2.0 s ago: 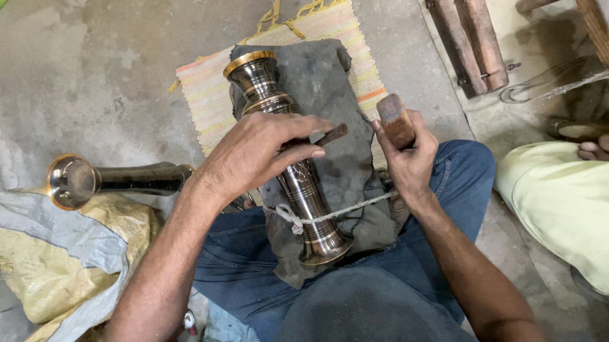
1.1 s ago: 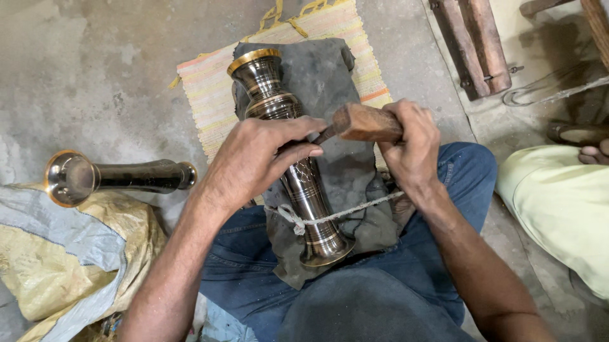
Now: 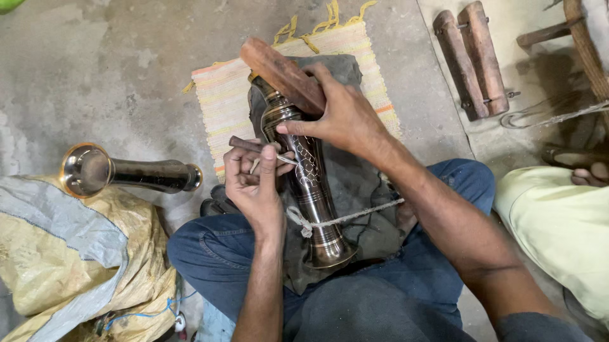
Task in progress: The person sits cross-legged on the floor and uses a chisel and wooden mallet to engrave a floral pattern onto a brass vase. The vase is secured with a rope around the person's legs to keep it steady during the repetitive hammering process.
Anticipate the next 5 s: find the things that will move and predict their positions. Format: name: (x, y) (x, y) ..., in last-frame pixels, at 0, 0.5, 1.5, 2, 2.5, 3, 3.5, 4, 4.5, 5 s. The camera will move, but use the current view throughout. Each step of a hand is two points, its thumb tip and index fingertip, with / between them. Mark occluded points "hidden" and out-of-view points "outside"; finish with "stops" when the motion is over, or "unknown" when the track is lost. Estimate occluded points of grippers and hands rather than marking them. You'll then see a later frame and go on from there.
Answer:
wooden mallet stick: (297, 87) (293, 93) (350, 77) (378, 76) (380, 74) (386, 132) (442, 154) (395, 162) (412, 147) (431, 141)
small metal chisel: (262, 150) (263, 156) (274, 145) (287, 137) (316, 121) (335, 140) (346, 156) (340, 163) (335, 139) (340, 150)
left hand: (270, 150)/(259, 143) (278, 154)/(260, 157) (288, 149)/(269, 140) (300, 146)/(285, 129) (319, 140)/(308, 112) (335, 155)/(340, 127) (342, 169)/(357, 151) (335, 176)/(348, 162) (333, 153)/(342, 127) (335, 164)/(350, 145)
right hand: (283, 136)/(305, 81) (299, 92)/(274, 73) (348, 83)/(343, 57) (365, 86)/(364, 57) (384, 108)/(391, 89) (386, 126)/(398, 122) (399, 137)/(410, 140) (390, 141)/(406, 141) (392, 136)/(410, 136) (396, 131)/(414, 137)

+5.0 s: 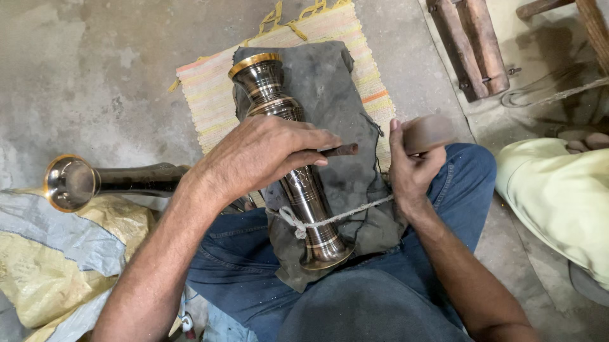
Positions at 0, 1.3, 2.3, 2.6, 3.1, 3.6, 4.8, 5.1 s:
wooden mallet stick: (424, 136) (362, 119) (307, 82) (315, 83) (369, 104) (362, 78) (319, 66) (327, 70)
small metal chisel: (328, 152) (301, 147) (262, 139) (272, 139) (296, 143) (307, 148) (272, 139) (273, 134)
left hand: (324, 167)/(338, 146) (304, 160)/(305, 132) (276, 147)/(261, 131) (286, 151)/(270, 133) (304, 155)/(302, 126) (308, 164)/(311, 135) (285, 148)/(265, 129) (285, 146)/(268, 124)
right hand: (389, 127)/(407, 132) (373, 126)/(380, 112) (306, 104)/(310, 76) (323, 95)/(297, 57) (364, 101)/(373, 87) (363, 88)/(360, 64) (327, 80)/(322, 47) (349, 84)/(341, 60)

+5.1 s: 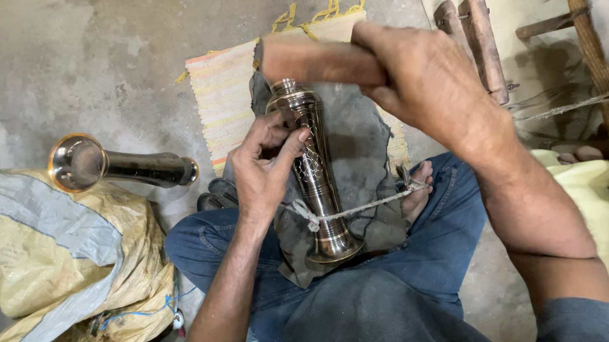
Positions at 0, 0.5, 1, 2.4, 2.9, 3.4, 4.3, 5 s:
wooden mallet stick: (352, 65) (381, 84) (378, 103) (244, 68) (346, 57) (377, 71) (411, 165) (367, 115)
small metal chisel: (290, 124) (305, 128) (332, 135) (254, 147) (279, 128) (308, 116) (330, 170) (270, 145)
left hand: (301, 136)/(285, 115) (314, 137)/(302, 125) (331, 152)/(334, 129) (266, 146)/(250, 143) (288, 133)/(276, 112) (309, 137)/(304, 107) (311, 179)/(335, 159) (279, 148)/(266, 137)
right hand: (370, 80)/(368, 56) (378, 93)/(380, 68) (379, 116)/(394, 105) (256, 71)/(231, 52) (336, 67)/(334, 43) (383, 98)/(395, 84) (393, 122)/(409, 125) (372, 124)/(364, 96)

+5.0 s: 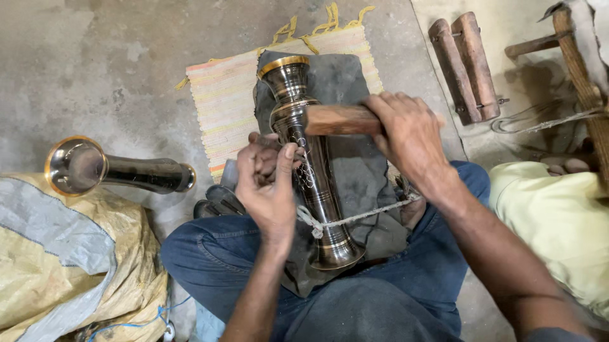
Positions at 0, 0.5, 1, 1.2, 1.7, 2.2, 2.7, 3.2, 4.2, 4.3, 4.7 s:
wooden mallet stick: (371, 121) (281, 83) (301, 92) (320, 86) (352, 66) (391, 89) (414, 134) (424, 171) (332, 78) (309, 87) (323, 83)
small metal chisel: (278, 147) (272, 160) (276, 161) (278, 159) (296, 130) (325, 123) (349, 144) (347, 168) (277, 159) (278, 158) (281, 149)
left hand: (287, 149)/(274, 139) (285, 156)/(269, 158) (284, 157)/(271, 162) (288, 158)/(275, 158) (306, 139)/(290, 122) (331, 140)/(323, 112) (344, 161)/(354, 139) (322, 170)/(348, 157) (290, 154)/(272, 160) (290, 154)/(274, 160) (295, 151)/(279, 150)
right hand: (375, 129)/(369, 102) (296, 78)/(276, 64) (292, 96)/(270, 81) (301, 90)/(281, 70) (366, 69)/(357, 47) (394, 96)/(402, 72) (400, 126)/(412, 126) (402, 134)/(419, 139) (328, 69)/(318, 51) (314, 81)/(295, 58) (338, 71)/(337, 54)

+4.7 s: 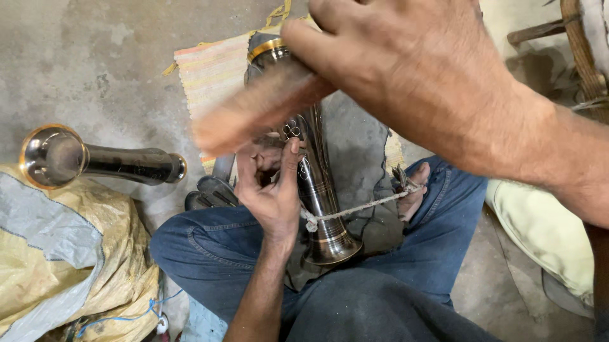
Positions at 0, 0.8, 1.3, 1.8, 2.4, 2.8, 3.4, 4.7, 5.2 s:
wooden mallet stick: (324, 76) (394, 56) (390, 117) (419, 163) (425, 176) (366, 112) (335, 80) (389, 66) (412, 122)
small metal chisel: (277, 143) (324, 111) (345, 132) (364, 158) (355, 177) (288, 145) (286, 150) (326, 119) (356, 140)
left hand: (291, 146)/(274, 145) (328, 130)/(315, 102) (344, 150)/(346, 126) (354, 171)/(367, 151) (332, 179)/(362, 170) (299, 149)/(278, 132) (300, 154)/(279, 149) (333, 139)/(318, 112) (355, 152)/(358, 128)
right hand: (339, 63)/(339, 44) (399, 82)/(403, 50) (389, 121)/(400, 116) (395, 136)/(411, 140) (402, 142)/(416, 149) (369, 122)/(363, 90) (340, 87)/(325, 48) (397, 94)/(396, 67) (390, 131)/(402, 124)

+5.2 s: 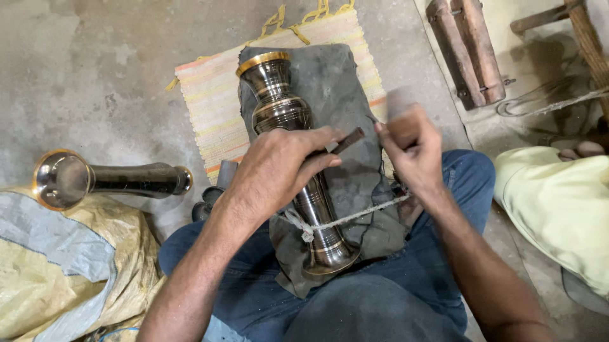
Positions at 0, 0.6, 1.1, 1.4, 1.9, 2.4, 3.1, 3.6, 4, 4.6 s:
wooden mallet stick: (404, 122) (365, 120) (349, 76) (300, 90) (344, 85) (350, 85) (375, 113) (404, 124) (390, 137) (316, 89)
small metal chisel: (339, 147) (266, 142) (273, 156) (265, 160) (276, 162) (288, 151) (315, 148) (339, 150) (337, 163) (278, 154)
left hand: (337, 160)/(340, 134) (281, 152)/(264, 128) (285, 163)/(268, 151) (280, 163)/(263, 159) (292, 166)/(276, 165) (303, 163)/(283, 150) (325, 161)/(313, 130) (337, 166)/(336, 141) (336, 179)/(338, 154) (293, 169)/(277, 152)
right hand: (382, 133)/(394, 124) (373, 133)/(372, 108) (327, 81)/(315, 63) (305, 79)/(278, 69) (328, 91)/(309, 72) (361, 95)/(359, 64) (377, 111)/(382, 97) (387, 139)/(399, 132) (388, 135)/(403, 131) (332, 94)/(322, 65)

